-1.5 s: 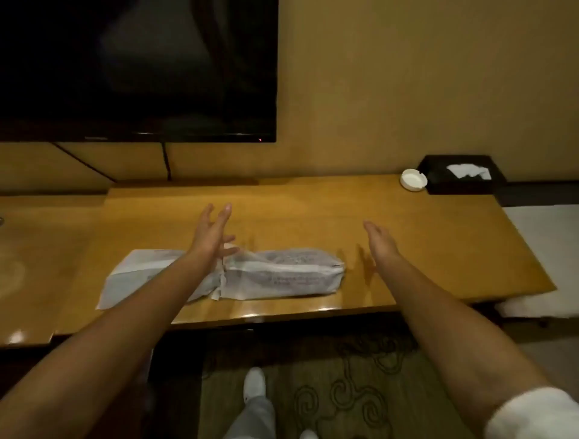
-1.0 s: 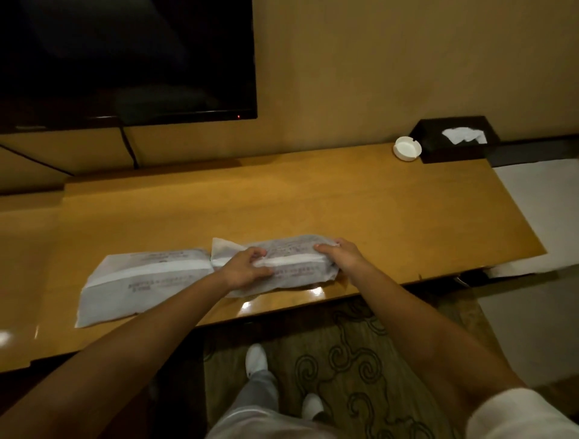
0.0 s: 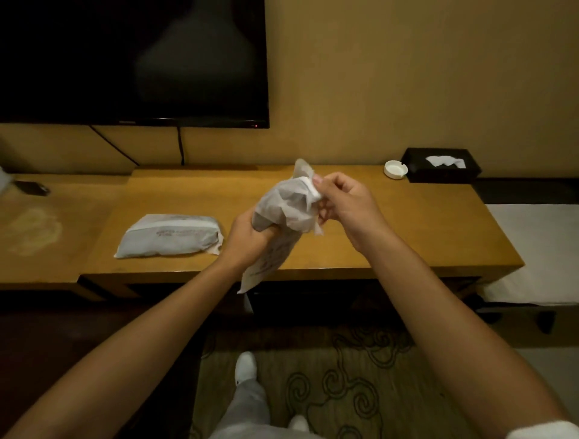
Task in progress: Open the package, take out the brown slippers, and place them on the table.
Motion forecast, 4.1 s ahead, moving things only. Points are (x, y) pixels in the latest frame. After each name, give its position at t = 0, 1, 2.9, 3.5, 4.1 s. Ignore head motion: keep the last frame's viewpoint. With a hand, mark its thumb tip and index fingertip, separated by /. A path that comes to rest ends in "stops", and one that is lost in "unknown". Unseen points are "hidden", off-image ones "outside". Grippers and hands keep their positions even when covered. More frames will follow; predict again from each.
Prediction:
white printed slipper bag: (282, 220) (287, 279) (292, 240) (282, 258) (283, 264)
brown slipper: hidden (321, 208) (341, 227) (326, 233) (331, 238)
left hand: (280, 228)/(282, 212) (296, 240)/(297, 245) (297, 248)/(291, 236) (288, 254)/(290, 246) (298, 240)/(306, 222)
right hand: (313, 178)/(316, 194) (286, 264)/(287, 260) (329, 237)/(330, 226) (335, 213)/(314, 224) (325, 228)/(320, 236)

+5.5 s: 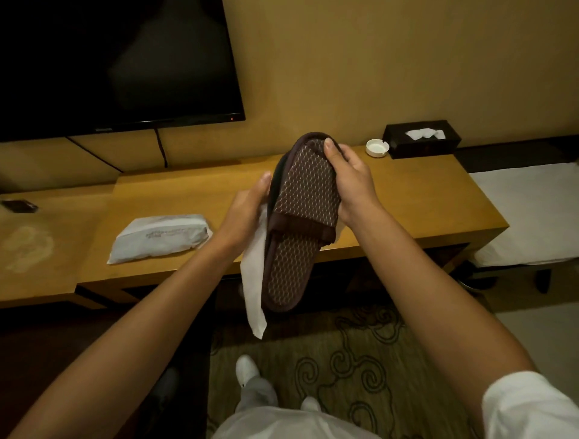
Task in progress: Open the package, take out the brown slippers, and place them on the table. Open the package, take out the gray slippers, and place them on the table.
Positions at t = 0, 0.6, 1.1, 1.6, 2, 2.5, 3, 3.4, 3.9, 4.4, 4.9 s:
white printed slipper bag: (254, 272) (266, 286) (306, 244) (400, 130) (422, 146) stops
white printed slipper bag: (159, 238) (159, 238) (159, 238) (159, 238) (159, 238) (152, 230) (153, 227) (212, 221) (267, 237) (265, 237) (250, 245)
brown slipper: (300, 222) (299, 227) (267, 213) (262, 215) (269, 219) (293, 216) (303, 218) stops
left hand: (270, 180)/(290, 206) (279, 175)/(294, 186) (243, 169)/(247, 170) (242, 177)/(249, 182) (247, 203)/(248, 209) (201, 228)/(191, 214) (189, 228)/(189, 210) (219, 197)/(221, 191) (274, 203)/(270, 190) (262, 207)/(267, 210) (235, 200)/(242, 197)
right hand: (322, 143)/(315, 149) (312, 153)/(304, 148) (296, 210)/(295, 219) (343, 177)/(339, 192) (271, 217)/(273, 220) (296, 221)/(314, 200) (262, 223)/(270, 206) (210, 189)/(217, 160) (277, 161)/(274, 174) (296, 156)/(295, 163) (300, 202)/(296, 209)

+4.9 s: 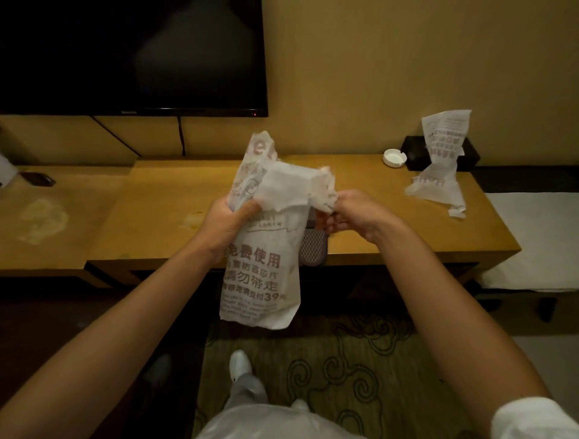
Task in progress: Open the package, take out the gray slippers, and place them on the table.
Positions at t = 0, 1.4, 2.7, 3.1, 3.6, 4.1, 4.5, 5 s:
white printed slipper bag: (269, 240) (240, 259) (254, 249) (183, 244) (300, 212) (334, 146) stops
brown slipper: (313, 243) (313, 243) (313, 243) (313, 243) (313, 243) (313, 243) (307, 221) (245, 182)
gray slipper: hidden hidden (318, 200) (308, 166) (267, 230) (239, 217) (218, 215) (169, 209)
gray slipper: hidden hidden hidden hidden hidden hidden (235, 241) (191, 238)
left hand: (261, 195)/(266, 192) (268, 222)/(265, 224) (244, 255)/(256, 222) (175, 211)/(185, 195) (273, 205)/(274, 207) (235, 187)/(239, 191) (210, 178)/(216, 184) (149, 173)/(152, 168)
right hand: (320, 204)/(316, 210) (244, 227)/(235, 197) (301, 156)/(305, 138) (348, 102)/(361, 100) (301, 140)/(285, 156) (365, 156)/(358, 165) (302, 225)/(322, 231) (251, 182)/(254, 182)

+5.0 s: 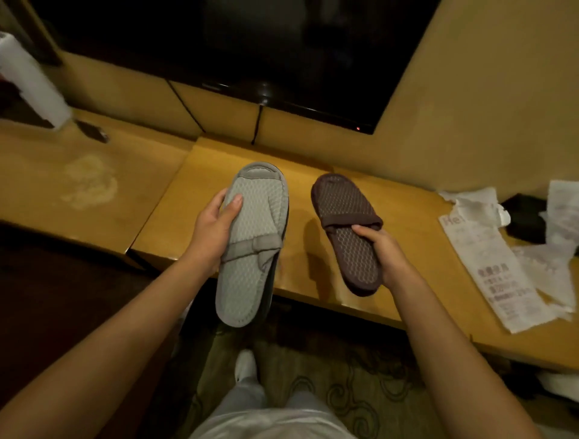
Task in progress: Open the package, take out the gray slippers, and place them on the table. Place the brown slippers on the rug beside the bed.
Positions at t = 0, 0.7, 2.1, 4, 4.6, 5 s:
brown slipper: (347, 233) (150, 356) outside hidden hidden hidden
gray slipper: (252, 244) outside hidden hidden hidden hidden
gray slipper: (270, 290) outside hidden hidden hidden hidden
left hand: (241, 197)/(242, 187) outside unknown
right hand: (348, 228)/(348, 225) (149, 381)/(137, 340) unknown

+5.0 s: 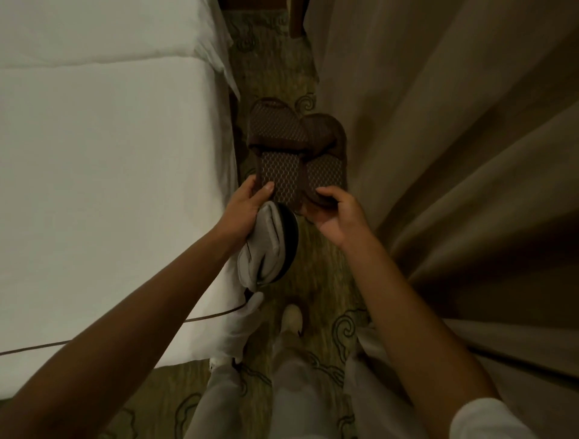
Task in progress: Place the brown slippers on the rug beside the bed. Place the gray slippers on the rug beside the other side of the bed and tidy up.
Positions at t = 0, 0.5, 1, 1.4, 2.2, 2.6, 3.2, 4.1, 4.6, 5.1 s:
brown slipper: (277, 152) (283, 152) (281, 185) (281, 185) (281, 185) (281, 185) hidden hidden hidden hidden
brown slipper: (324, 159) (321, 163) (296, 191) (296, 191) (296, 191) (296, 191) hidden hidden hidden hidden
gray slipper: (263, 246) (266, 213) (242, 243) (192, 264) outside outside hidden hidden hidden outside
gray slipper: (289, 240) hidden hidden hidden hidden hidden hidden hidden hidden outside
left hand: (271, 184)/(275, 176) (272, 160)/(268, 170) (229, 191)/(227, 202) (176, 190)/(184, 204) outside outside unknown
right hand: (315, 194)/(311, 186) (299, 183)/(293, 183) (282, 207)/(276, 219) (200, 234)/(207, 230) outside outside unknown

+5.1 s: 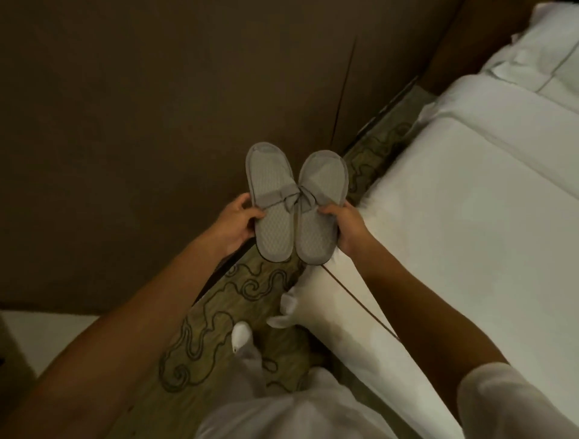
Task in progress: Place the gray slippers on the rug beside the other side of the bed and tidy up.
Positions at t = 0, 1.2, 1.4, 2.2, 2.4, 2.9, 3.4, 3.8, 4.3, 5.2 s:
gray slipper: (273, 201) (303, 191) (302, 199) (302, 217) (302, 217) (301, 223) (303, 223) (310, 224) stops
gray slipper: (319, 206) (322, 195) (321, 200) (320, 212) (319, 214) (320, 217) (320, 217) (320, 210) stops
left hand: (265, 216)/(265, 197) (296, 195)/(299, 191) (296, 204)/(302, 201) (300, 221)/(302, 224) (301, 217)/(297, 218) (312, 216)/(321, 215) (315, 215)/(317, 212) (315, 213)/(317, 208) (312, 207)/(315, 204) (313, 208)/(315, 204)
right hand: (317, 210)/(322, 197) (323, 199)/(327, 196) (322, 204)/(326, 200) (325, 219)/(329, 219) (324, 222)/(333, 223) (293, 233)/(309, 224) (300, 234)/(311, 225) (314, 236)/(323, 229) (308, 229)/(316, 220) (310, 232)/(320, 220)

